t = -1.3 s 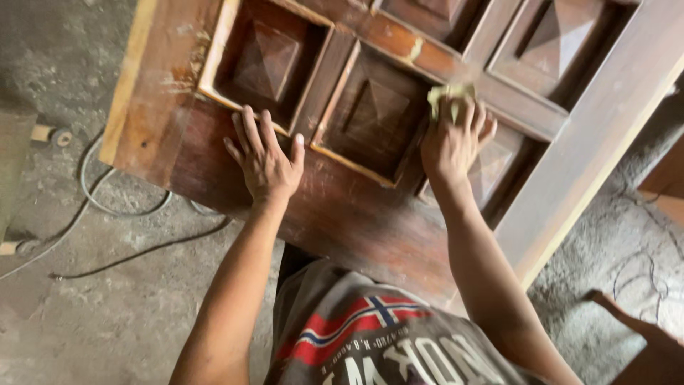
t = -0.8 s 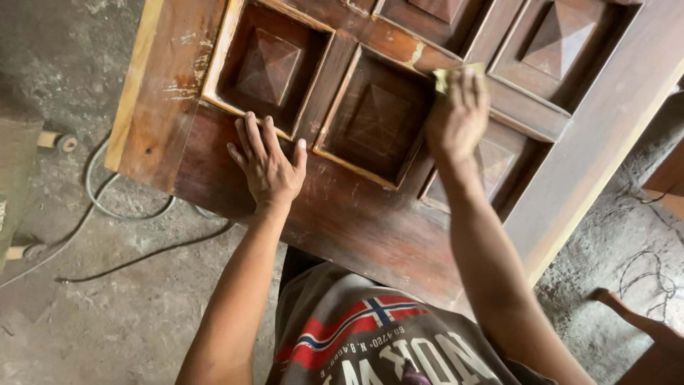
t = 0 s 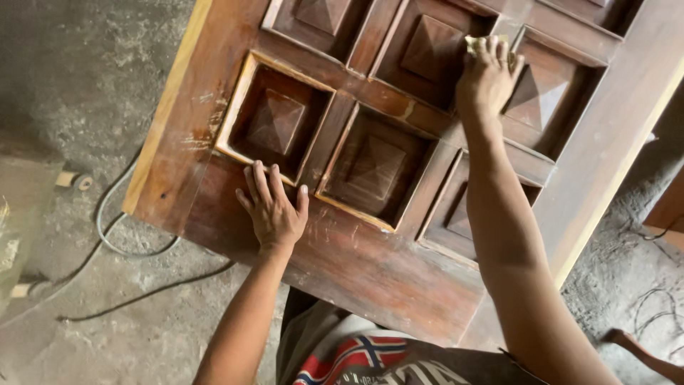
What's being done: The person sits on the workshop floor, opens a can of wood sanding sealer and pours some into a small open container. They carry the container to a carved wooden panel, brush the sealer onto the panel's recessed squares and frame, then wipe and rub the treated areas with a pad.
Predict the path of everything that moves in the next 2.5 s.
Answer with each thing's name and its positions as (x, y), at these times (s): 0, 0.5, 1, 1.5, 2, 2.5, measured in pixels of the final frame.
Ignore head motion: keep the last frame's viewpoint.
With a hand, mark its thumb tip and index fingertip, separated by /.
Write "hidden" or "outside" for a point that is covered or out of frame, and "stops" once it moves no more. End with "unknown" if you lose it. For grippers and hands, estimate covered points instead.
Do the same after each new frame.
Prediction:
small yellowish sanding pad: (483, 45) (467, 27) (448, 6) (372, 111) (298, 114) (251, 136)
left hand: (305, 187)/(273, 165) (302, 189)/(271, 166) (306, 187)/(274, 166) (308, 183)/(273, 159) (245, 220)/(237, 185) (177, 186)/(169, 191)

